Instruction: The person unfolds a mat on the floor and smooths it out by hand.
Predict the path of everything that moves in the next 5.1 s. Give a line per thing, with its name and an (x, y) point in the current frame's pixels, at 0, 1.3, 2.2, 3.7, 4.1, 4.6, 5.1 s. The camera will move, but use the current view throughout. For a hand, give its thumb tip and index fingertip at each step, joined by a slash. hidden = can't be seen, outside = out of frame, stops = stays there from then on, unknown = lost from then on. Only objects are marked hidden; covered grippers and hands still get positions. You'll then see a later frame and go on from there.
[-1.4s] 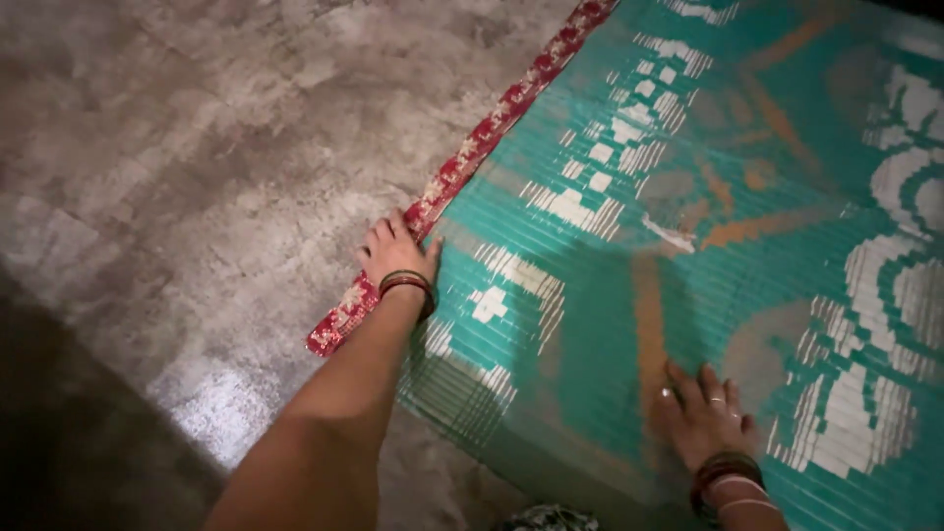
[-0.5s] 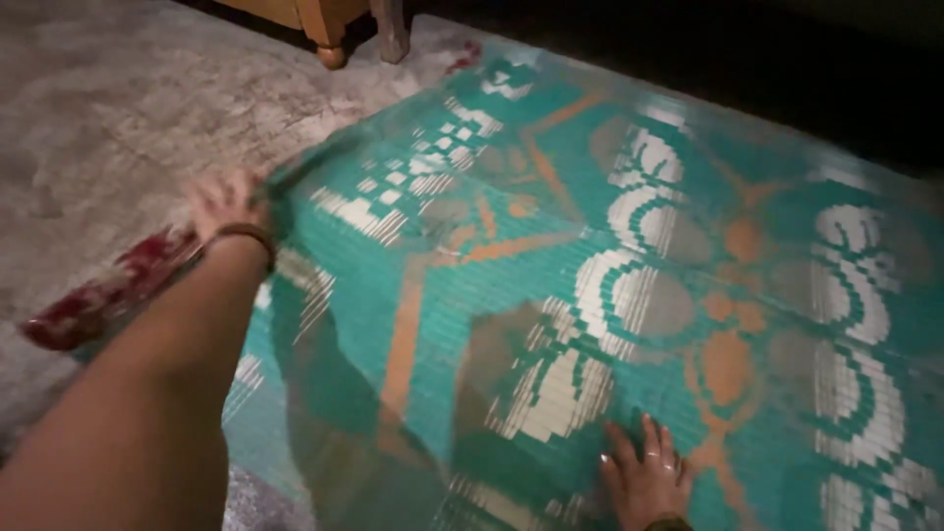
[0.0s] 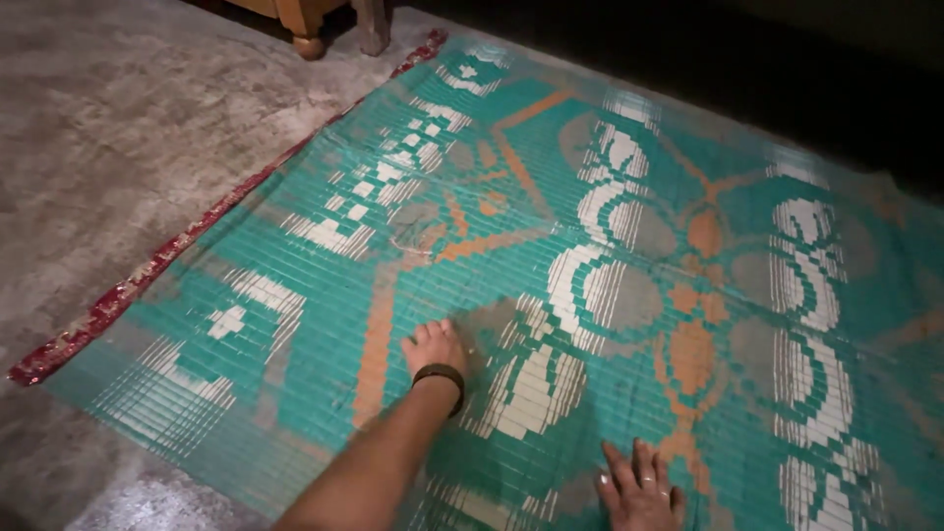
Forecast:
green patterned woven mat: (634, 295) (622, 287) (609, 302) (690, 314) (650, 350) (652, 392) (661, 395)
left hand: (462, 350)/(443, 328) (544, 359)/(533, 352) (594, 396)/(567, 379) outside outside outside outside
right hand: (603, 478)/(612, 446) (658, 496)/(672, 456) outside/(752, 507) outside outside outside outside

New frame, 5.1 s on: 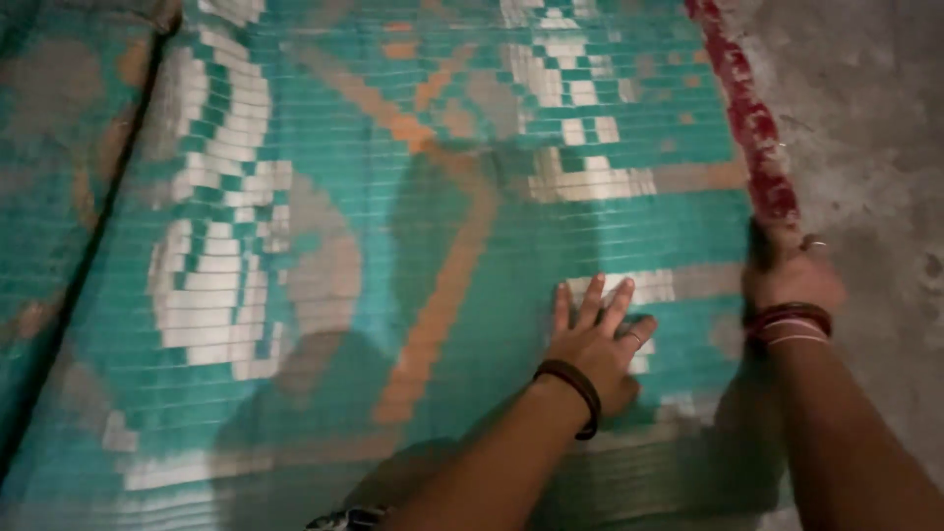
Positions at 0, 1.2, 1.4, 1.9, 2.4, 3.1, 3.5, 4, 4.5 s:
green patterned woven mat: (354, 236) (338, 177) (335, 177) (309, 168) (295, 169) (274, 161) (330, 144) (315, 135) (308, 153)
left hand: (634, 390)/(649, 322) (615, 392)/(620, 327) (610, 390)/(616, 324) (590, 370)/(591, 321) (565, 360)/(564, 312) (492, 338)/(481, 280) (459, 335)/(445, 281) (418, 323)/(404, 272) (335, 342)/(322, 282)
right hand: (761, 246)/(764, 227) (723, 229)/(744, 209) (620, 225)/(631, 191) (655, 219)/(666, 188) (598, 238)/(611, 199) (506, 244)/(520, 205) (599, 223)/(616, 191) (481, 233)/(499, 198) (561, 233)/(572, 196)

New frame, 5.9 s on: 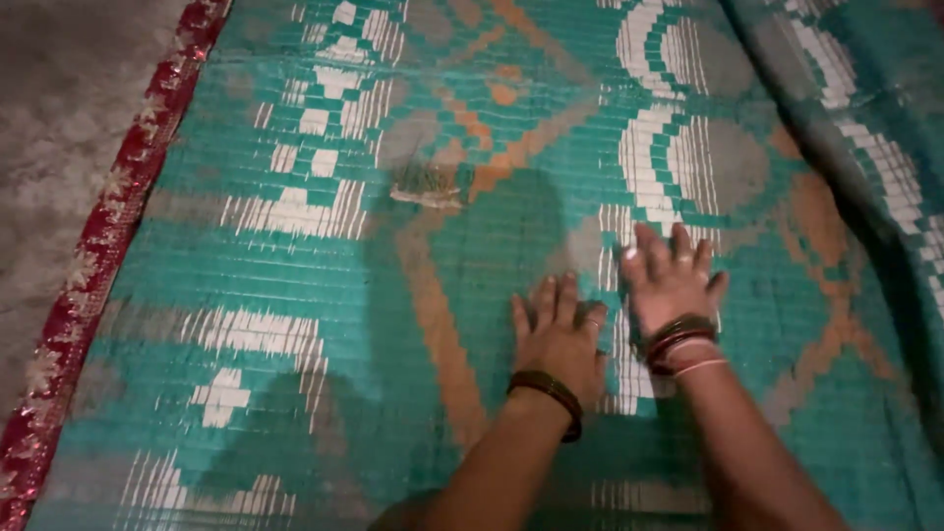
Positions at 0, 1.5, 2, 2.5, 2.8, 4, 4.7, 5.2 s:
green patterned woven mat: (590, 207) (711, 195) (738, 206) (825, 195) (810, 180) (722, 147) (606, 128) (571, 165)
left hand: (600, 360)/(596, 307) (560, 348)/(547, 293) (556, 349)/(542, 289) (682, 429)/(673, 367) (680, 414)/(672, 374) (560, 305)/(539, 263) (524, 281)/(487, 237) (558, 301)/(509, 253)
right hand: (640, 261)/(655, 234) (812, 253)/(822, 234) (635, 236)/(658, 201) (748, 239)/(761, 214) (658, 249)/(670, 225) (531, 245)/(542, 202) (526, 259)/(493, 238) (558, 277)/(525, 251)

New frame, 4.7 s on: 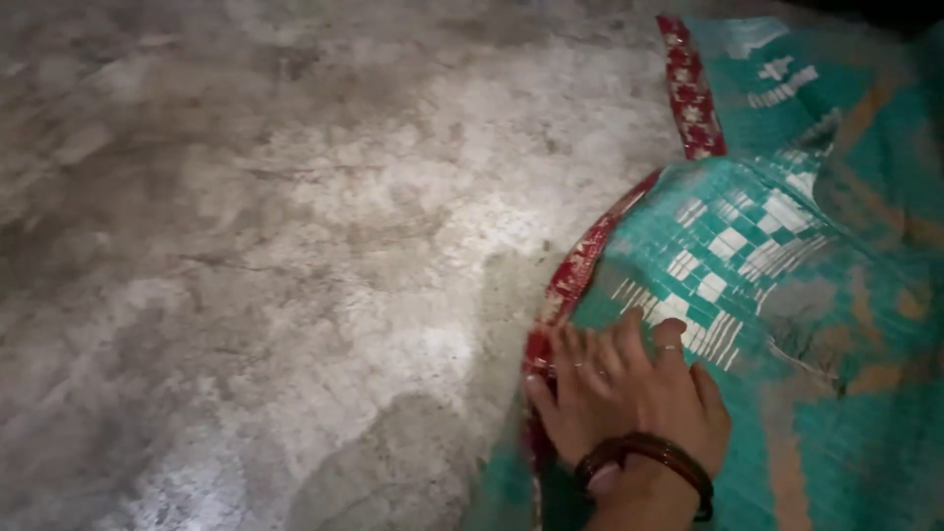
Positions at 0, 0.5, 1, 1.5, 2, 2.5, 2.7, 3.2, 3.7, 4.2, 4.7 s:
green patterned woven mat: (797, 273) (752, 291) (808, 307) (825, 295) (828, 291) (864, 292) (861, 306) outside outside outside outside
left hand: (689, 373)/(664, 325) (704, 400)/(663, 343) (628, 356)/(606, 303) (556, 334)/(530, 281) (579, 379)/(570, 320) (512, 358)/(489, 304) (631, 434)/(631, 371) (577, 400)/(584, 346) (796, 468)/(787, 404) (809, 473)/(809, 413) (811, 473)/(792, 415)
right hand: (670, 353)/(640, 324) (705, 379)/(682, 347) (667, 436)/(673, 414) (656, 463)/(678, 424) (672, 472)/(690, 439) (677, 494)/(706, 453) (681, 503)/(701, 453) (817, 500)/(826, 451) outside outside outside

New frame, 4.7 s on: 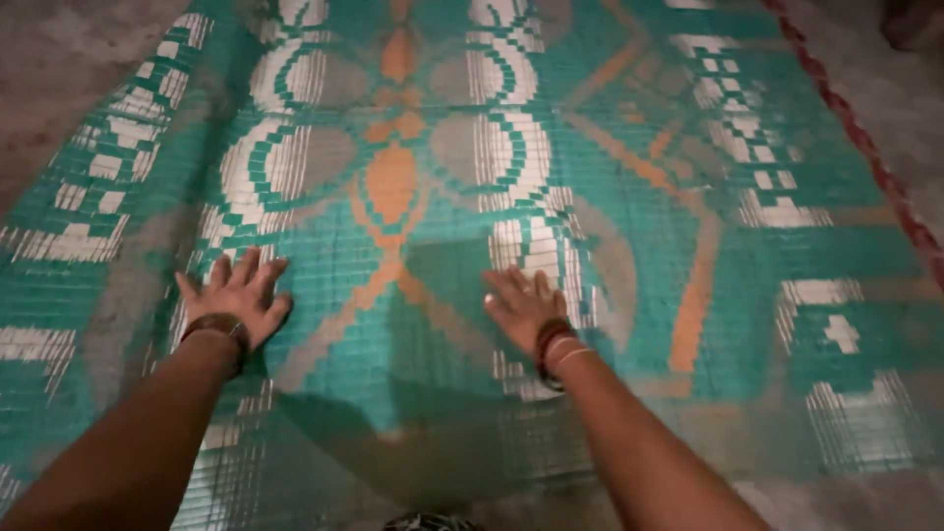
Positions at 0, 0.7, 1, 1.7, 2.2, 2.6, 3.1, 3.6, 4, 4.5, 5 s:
green patterned woven mat: (413, 170) (439, 176) (445, 175) (436, 181) (458, 205) (463, 249) (430, 260) (415, 254) (404, 236) (422, 237) (423, 243)
left hand: (296, 295)/(285, 258) (466, 348)/(454, 294) (466, 324)/(455, 273) (469, 284)/(457, 238) (551, 374)/(536, 317) (551, 360)/(539, 307) (521, 351)/(511, 321) (515, 351)/(503, 334) (524, 377)/(507, 335) (510, 369)/(498, 340) (509, 359)/(496, 330)
right hand: (491, 303)/(494, 273) (584, 343)/(596, 305) (585, 324)/(596, 288) (614, 331)/(623, 294) (608, 359)/(627, 320) (614, 340)/(631, 304) (732, 374)/(750, 341) (736, 328)/(743, 307) (754, 340)/(767, 315) (764, 405)/(774, 382) (795, 373)/(795, 351)

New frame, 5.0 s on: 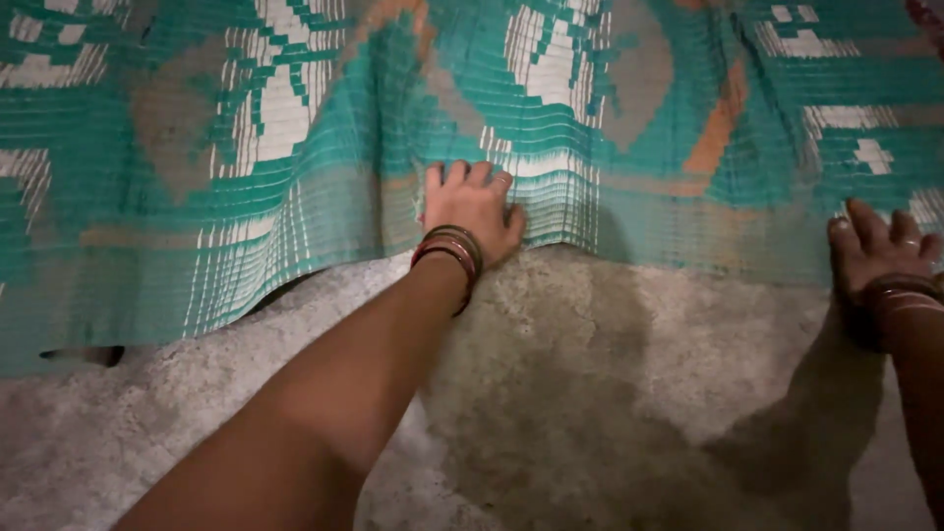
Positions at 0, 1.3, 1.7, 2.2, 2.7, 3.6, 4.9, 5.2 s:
green patterned woven mat: (420, 103) (443, 70) (421, 50) (431, 61) (431, 78) (456, 97) (448, 108) (461, 116)
left hand: (517, 210)/(502, 183) (670, 267)/(651, 214) (605, 285)/(582, 227) (580, 287)/(566, 237) (541, 265)/(519, 213) (491, 242)/(476, 197) (445, 232)/(430, 186) (431, 224)/(416, 182)
right hand: (834, 239)/(835, 219) (836, 224)/(860, 199) (771, 199)/(782, 183) (745, 198)/(771, 170) (627, 174)/(643, 149) (578, 158)/(593, 137) (517, 156)/(539, 127) (606, 171)/(626, 150)

